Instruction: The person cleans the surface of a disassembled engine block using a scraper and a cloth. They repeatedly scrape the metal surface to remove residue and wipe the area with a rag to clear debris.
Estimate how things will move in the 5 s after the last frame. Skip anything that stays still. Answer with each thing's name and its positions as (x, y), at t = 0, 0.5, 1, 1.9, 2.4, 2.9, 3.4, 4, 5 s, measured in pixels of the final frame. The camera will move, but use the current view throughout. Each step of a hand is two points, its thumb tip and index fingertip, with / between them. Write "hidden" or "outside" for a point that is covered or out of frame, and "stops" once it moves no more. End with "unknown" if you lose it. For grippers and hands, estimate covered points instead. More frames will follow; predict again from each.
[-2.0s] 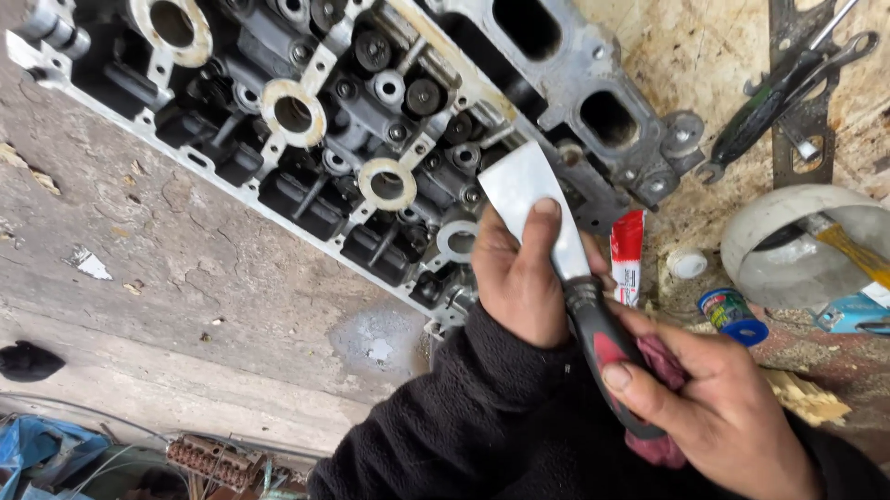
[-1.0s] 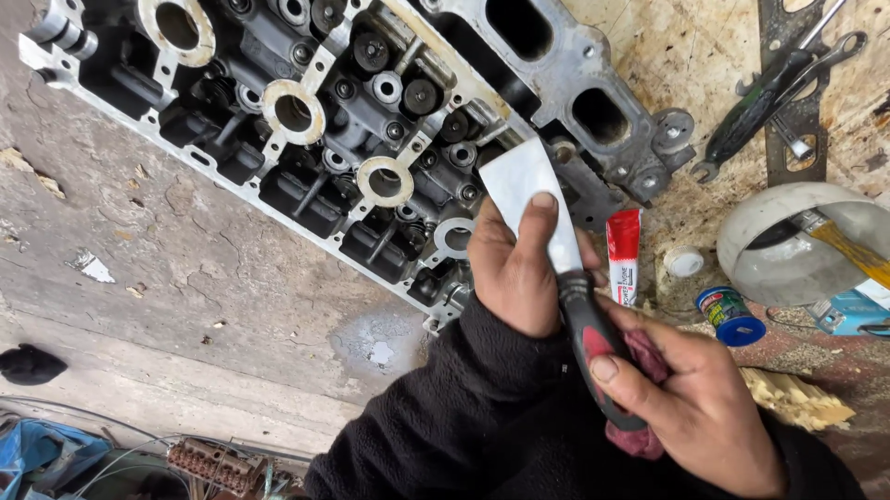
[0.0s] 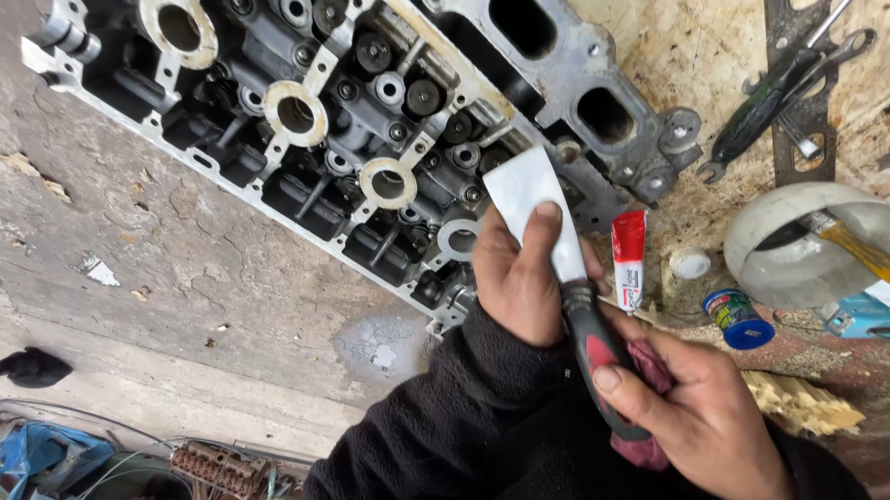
metal scraper with black and red handle: (576, 289) (571, 273) (567, 266) (585, 279) (574, 262) (574, 262) (570, 258) (577, 262) (559, 237)
small maroon rag: (648, 397) (652, 386) (651, 380) (663, 390) (659, 376) (661, 377) (655, 375) (665, 377) (655, 353)
left hand: (547, 203)/(554, 200) (534, 187)/(544, 185) (534, 187)/(541, 186) (550, 184)/(553, 174) (536, 167)/(543, 164) (535, 170)/(544, 169) (532, 167)/(539, 165) (531, 164)/(536, 159) (518, 145)/(525, 145)
right hand: (605, 375)/(593, 308) (606, 362)/(594, 308) (605, 356)/(590, 306) (619, 369)/(602, 311) (613, 351)/(595, 293) (614, 350)/(595, 299) (607, 345)/(588, 289) (621, 352)/(600, 293) (603, 328)/(585, 287)

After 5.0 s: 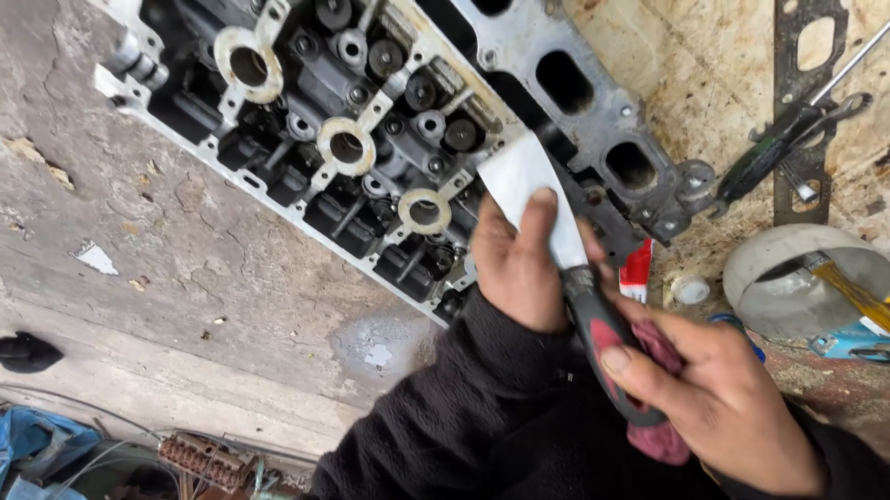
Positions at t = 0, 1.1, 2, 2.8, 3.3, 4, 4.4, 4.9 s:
metal scraper with black and red handle: (577, 275) (566, 261) (535, 218) (502, 181) (489, 173) (488, 174) (476, 143) (475, 146)
small maroon rag: (662, 387) (648, 379) (626, 339) (591, 307) (575, 300) (569, 298) (565, 273) (570, 272)
left hand: (545, 191)/(551, 190) (531, 160)/(537, 157) (487, 114)/(498, 114) (454, 75)/(467, 74) (445, 63)/(459, 68) (448, 61)/(464, 68) (443, 56)/(457, 68) (442, 51)/(456, 64)
right hand: (614, 361)/(598, 320) (598, 345)/(582, 286) (572, 307)/(553, 264) (543, 273)/(527, 234) (523, 269)/(511, 220) (514, 262)/(502, 222) (508, 231)/(491, 200) (509, 230)/(494, 195)

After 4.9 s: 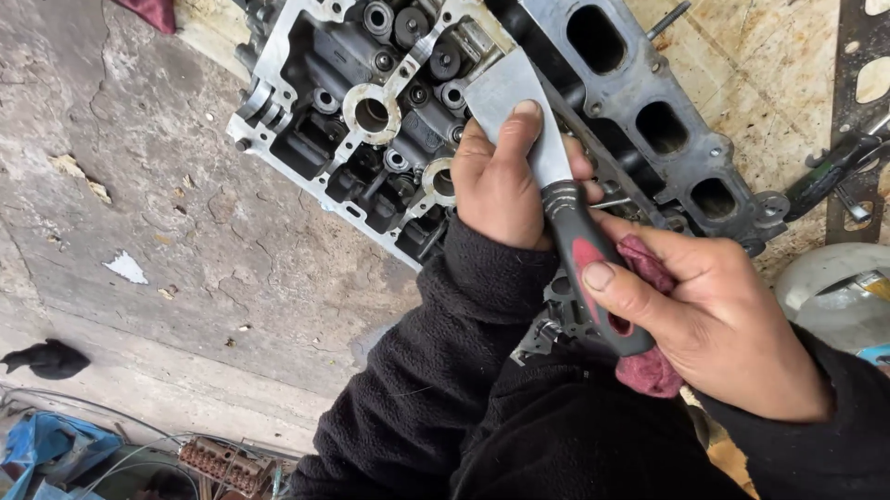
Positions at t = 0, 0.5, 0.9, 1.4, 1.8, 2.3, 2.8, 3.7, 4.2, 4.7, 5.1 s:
metal scraper with black and red handle: (560, 199) (557, 192) (573, 210) (567, 208) (564, 204) (579, 223) (614, 263) (641, 272) (639, 270) (636, 278) (635, 283)
small maroon rag: (651, 314) (645, 305) (656, 323) (653, 326) (651, 322) (656, 341) (685, 374) (714, 379) (718, 377) (712, 383) (705, 388)
left hand: (534, 115)/(542, 123) (526, 108)/(537, 119) (535, 108)/(539, 117) (533, 106)/(540, 109) (537, 123)/(543, 133) (548, 133)/(554, 132) (582, 171)/(583, 169) (615, 202)/(615, 199) (613, 205)/(615, 199) (611, 212)/(611, 208) (605, 199)/(604, 183)
right hand: (597, 277)/(571, 238) (592, 270)/(566, 238) (608, 289)/(590, 242) (605, 290)/(586, 236) (601, 282)/(576, 244) (611, 305)/(589, 263) (646, 345)/(628, 309) (679, 350)/(657, 306) (678, 348)/(654, 305) (671, 356)/(648, 314) (668, 360)/(650, 330)

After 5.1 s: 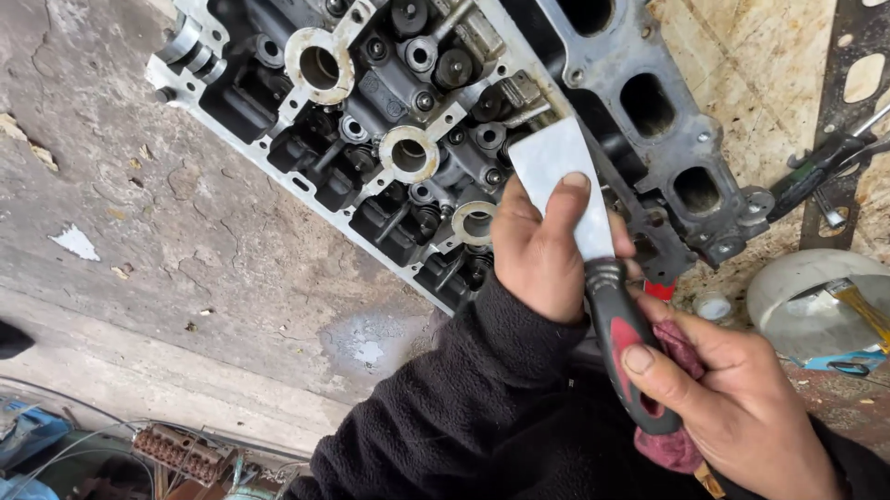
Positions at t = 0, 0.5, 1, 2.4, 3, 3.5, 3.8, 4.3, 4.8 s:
metal scraper with black and red handle: (601, 271) (590, 255) (588, 241) (436, 391) (412, 397) (433, 371) (503, 366) (525, 312) (521, 310)
small maroon rag: (674, 392) (668, 377) (667, 368) (648, 108) (699, 106) (681, 418) (645, 425) (545, 422) (536, 423)
left hand: (568, 171)/(569, 156) (551, 144)/(555, 137) (553, 135)/(558, 129) (453, 326)/(463, 314) (425, 335)/(438, 320) (444, 336)/(462, 308) (523, 316)/(538, 295) (545, 225)/(553, 210) (541, 213)/(549, 204)
right hand: (635, 359)/(618, 327) (627, 340)/(605, 285) (618, 309)/(595, 262) (611, 155)/(582, 111) (692, 210)/(642, 185) (696, 445)/(705, 397) (623, 439)/(617, 383) (508, 387)/(515, 398) (505, 382)/(505, 397)

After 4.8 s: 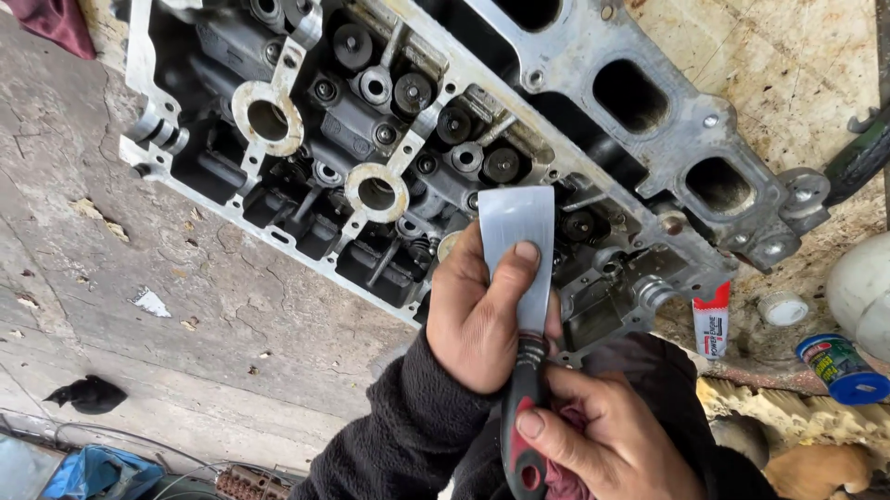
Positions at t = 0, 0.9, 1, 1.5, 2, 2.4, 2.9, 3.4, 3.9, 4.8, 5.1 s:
metal scraper with black and red handle: (530, 340) (527, 331) (534, 314) (555, 310) (632, 357) (658, 353) (664, 354) (655, 345) (653, 337) (657, 346) (661, 349)
small maroon rag: (567, 461) (557, 453) (558, 445) (585, 443) (709, 471) (768, 477) (777, 472) (772, 463) (769, 462) (766, 465) (771, 470)
left hand: (527, 238)/(541, 224) (533, 231)/(546, 215) (540, 226)/(553, 211) (560, 218)/(571, 204) (619, 250)/(623, 242) (608, 236)/(619, 232) (609, 244)/(621, 238) (594, 235)/(603, 230) (597, 233)/(606, 225) (597, 228)/(605, 215) (605, 230)/(611, 216)
right hand: (526, 418)/(533, 432) (518, 409)/(526, 424) (518, 400)/(525, 417) (545, 395)/(535, 407) (653, 473)/(660, 385) (710, 477)/(706, 391) (708, 467)/(696, 375) (720, 471)/(702, 378) (713, 465)/(694, 373) (704, 461)/(687, 373) (703, 458)/(685, 370)

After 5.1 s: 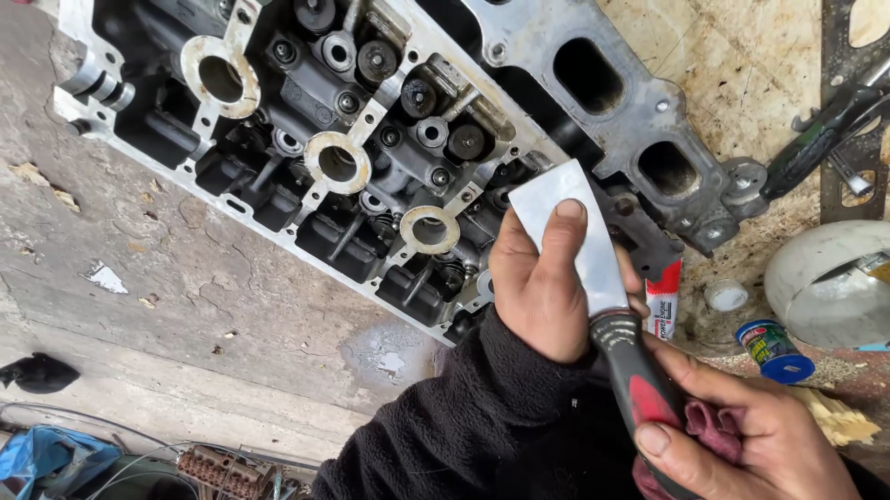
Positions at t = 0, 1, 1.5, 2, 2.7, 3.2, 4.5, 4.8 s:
metal scraper with black and red handle: (612, 322) (595, 313) (592, 307) (597, 309) (599, 307) (600, 310) (619, 331) (629, 341)
small maroon rag: (706, 439) (680, 436) (681, 430) (684, 432) (687, 426) (688, 428) (709, 440) (717, 446)
left hand: (563, 198)/(570, 187) (554, 193)/(564, 187) (553, 194)/(560, 183) (556, 194)/(561, 184) (549, 183)/(558, 170) (549, 186)/(556, 175) (568, 204)/(580, 197) (584, 213)/(593, 200)
right hand: (646, 430)/(634, 347) (642, 428)/(623, 346) (629, 419)/(612, 339) (631, 418)/(615, 340) (631, 419)/(615, 342) (630, 421)/(617, 343) (655, 447)/(645, 375) (664, 444)/(657, 375)

